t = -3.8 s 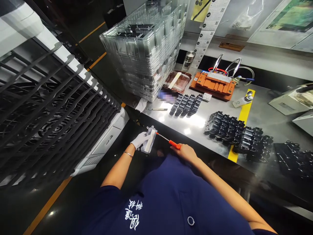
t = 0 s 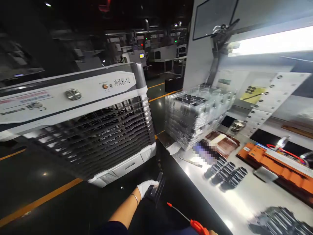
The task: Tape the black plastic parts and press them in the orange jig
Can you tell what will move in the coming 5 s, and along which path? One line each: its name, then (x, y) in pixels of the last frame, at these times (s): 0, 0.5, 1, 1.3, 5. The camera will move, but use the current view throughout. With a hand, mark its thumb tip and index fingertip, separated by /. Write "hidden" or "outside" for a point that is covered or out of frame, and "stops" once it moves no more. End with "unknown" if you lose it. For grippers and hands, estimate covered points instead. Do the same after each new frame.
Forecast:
red air blow gun: (198, 227) (199, 224) (202, 221) (200, 221) hidden
row of black plastic parts: (156, 187) (166, 194) (170, 179) (173, 179) hidden
left hand: (158, 184)/(158, 186) (161, 200)/(164, 193) (172, 172)/(170, 173) (175, 173)/(172, 173) unknown

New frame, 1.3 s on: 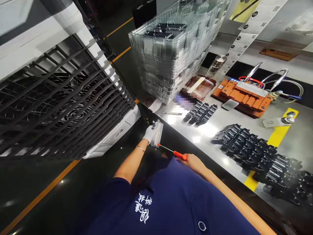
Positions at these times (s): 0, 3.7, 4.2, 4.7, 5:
red air blow gun: (180, 155) hidden hidden hidden (173, 160)
row of black plastic parts: (207, 114) hidden (142, 143) (150, 139) (153, 139)

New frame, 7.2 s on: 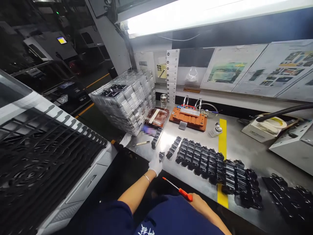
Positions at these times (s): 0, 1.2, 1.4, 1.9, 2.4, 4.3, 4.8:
red air blow gun: (185, 194) (145, 190) (142, 193) (141, 194) (148, 186) (172, 192) (149, 191)
row of black plastic parts: (161, 156) (116, 181) (118, 177) (122, 174) (123, 178) hidden hidden
left hand: (162, 163)/(159, 154) (120, 184)/(121, 178) (122, 171)/(122, 168) (127, 167)/(126, 166) (129, 173)/(129, 171) unknown
right hand: (182, 199)/(187, 204) (145, 197)/(149, 199) (141, 199)/(146, 203) (140, 199)/(145, 203) (145, 191)/(150, 194) (168, 198)/(170, 201) (153, 197)/(154, 199)

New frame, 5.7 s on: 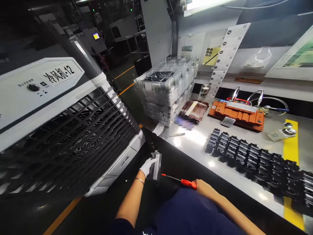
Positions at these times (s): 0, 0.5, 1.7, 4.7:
red air blow gun: (188, 183) (187, 184) (213, 188) outside
row of black plastic parts: (156, 166) (164, 157) (171, 172) (207, 137)
left hand: (158, 159)/(158, 160) (166, 153)/(164, 151) (173, 175)/(175, 170) outside
right hand: (192, 191)/(195, 195) (188, 187)/(193, 192) (217, 196)/(220, 199) outside

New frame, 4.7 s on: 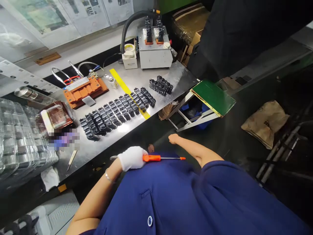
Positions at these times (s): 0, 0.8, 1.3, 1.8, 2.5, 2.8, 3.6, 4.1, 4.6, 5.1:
red air blow gun: (152, 158) (53, 199) (46, 198) (38, 198) stops
bunch of black plastic parts: (146, 97) (146, 97) (146, 97) (141, 97) (128, 88) (112, 97) stops
flat cream-colored bar: (47, 121) (47, 121) (47, 121) (47, 121) (47, 121) (47, 121) (47, 121) (47, 121) (45, 118) (53, 114)
left hand: (144, 163)/(142, 163) (49, 191)/(48, 191) unknown
right hand: (168, 143)/(169, 140) (133, 139)/(135, 142) (132, 112)/(134, 114) (135, 98)/(137, 94) (126, 91)/(126, 87) (107, 99)/(102, 97) (58, 93)/(71, 99) (43, 137)/(50, 139) (62, 124)/(60, 123) (48, 121)/(55, 121)

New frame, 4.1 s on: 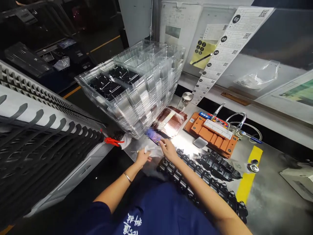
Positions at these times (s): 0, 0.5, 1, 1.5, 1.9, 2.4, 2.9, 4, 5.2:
flat cream-colored bar: (166, 120) (170, 117) (176, 123) (172, 123) (171, 115) (168, 112) (167, 112) (167, 114) (169, 114)
amber tape sheet: hidden hidden hidden hidden (179, 123) (181, 123) (187, 120) (180, 140) (235, 166)
left hand: (150, 152)/(151, 151) (167, 126)/(165, 121) (169, 126)/(169, 124) (168, 124)/(169, 124) (167, 122)/(166, 119) (166, 119)/(164, 117) (171, 119)/(169, 118) (176, 135)/(181, 137) (164, 119)/(166, 119)
right hand: (158, 141)/(157, 142) (169, 131)/(168, 127) (169, 125)/(170, 127) (170, 120)/(172, 117) (177, 122)/(183, 121) (184, 126)/(183, 129) (193, 128)/(191, 131) (180, 133)/(177, 134) (243, 171)/(240, 173)

